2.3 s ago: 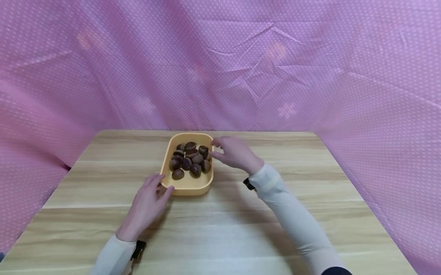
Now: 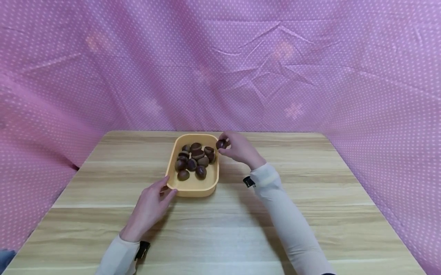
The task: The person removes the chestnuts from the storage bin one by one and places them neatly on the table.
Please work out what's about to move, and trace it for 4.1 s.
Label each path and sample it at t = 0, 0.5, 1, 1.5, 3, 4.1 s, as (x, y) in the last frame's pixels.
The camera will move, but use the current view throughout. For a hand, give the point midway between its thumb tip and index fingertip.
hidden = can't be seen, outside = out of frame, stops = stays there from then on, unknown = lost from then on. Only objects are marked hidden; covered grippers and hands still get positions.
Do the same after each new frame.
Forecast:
brown chestnut: (221, 144) (233, 146) (237, 154) stops
right hand: (216, 147) (228, 147) (232, 155) (232, 155) (193, 170) (195, 173)

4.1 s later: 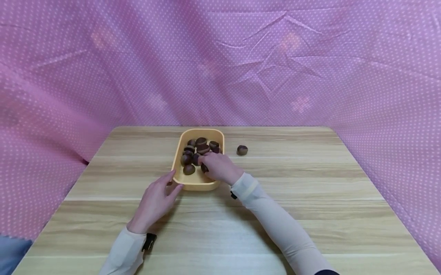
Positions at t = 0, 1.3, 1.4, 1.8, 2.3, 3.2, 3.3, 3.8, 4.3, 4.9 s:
brown chestnut: (205, 167) (248, 138) (250, 139) (255, 143) (253, 147) stops
right hand: (200, 168) (241, 140) (243, 140) (249, 144) (247, 148) (246, 147) (247, 147) (246, 147) (245, 141) (209, 142)

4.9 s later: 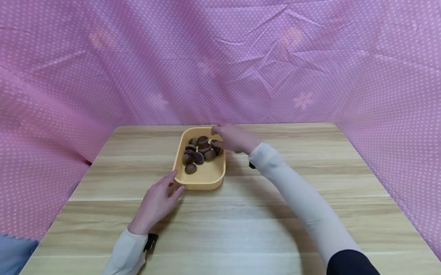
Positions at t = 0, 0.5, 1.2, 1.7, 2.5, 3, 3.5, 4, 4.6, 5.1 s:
brown chestnut: (209, 155) hidden hidden (217, 140) (267, 134) (266, 143) (267, 145) (272, 151) stops
left hand: (177, 178) (177, 178) (178, 176) (177, 162) (177, 164) (178, 165) (179, 169) (179, 172) (182, 176) (182, 174)
right hand: (210, 141) (199, 156) (203, 156) (213, 144) (261, 136) (262, 145) (262, 146) (240, 135) (216, 155) (218, 155)

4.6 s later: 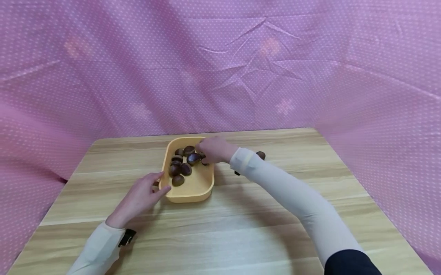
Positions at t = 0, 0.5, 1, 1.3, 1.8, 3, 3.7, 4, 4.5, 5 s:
brown chestnut: (205, 161) (202, 158) (198, 155) (195, 152) (202, 135) (267, 139) (264, 154) (262, 154) stops
left hand: (165, 178) (165, 176) (161, 169) stops
right hand: (200, 158) (202, 159) (201, 156) (196, 153) (199, 140) (261, 141) (260, 157) (257, 156) (255, 153) (257, 152)

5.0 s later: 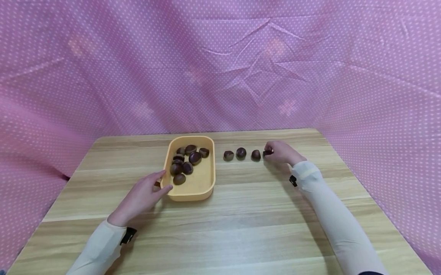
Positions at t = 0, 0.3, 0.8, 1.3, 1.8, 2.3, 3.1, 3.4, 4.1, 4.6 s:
brown chestnut: (195, 158) (195, 158) (195, 158) (195, 158) (195, 158) hidden hidden (192, 155) (209, 143) (223, 151)
right hand: (262, 155) (262, 153) (248, 139) (210, 136) (183, 146) (185, 158) (189, 159) (189, 156) (202, 147) (215, 154)

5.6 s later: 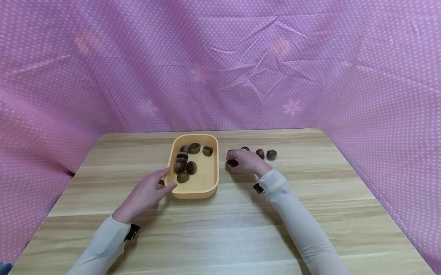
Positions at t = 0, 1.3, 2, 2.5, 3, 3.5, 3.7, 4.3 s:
brown chestnut: (191, 168) (191, 168) (191, 168) (191, 166) (193, 171) (192, 174) (192, 167) (209, 149)
right hand: (226, 166) (208, 141) (190, 158) (190, 167) (188, 169) (188, 171) (186, 165) (204, 147)

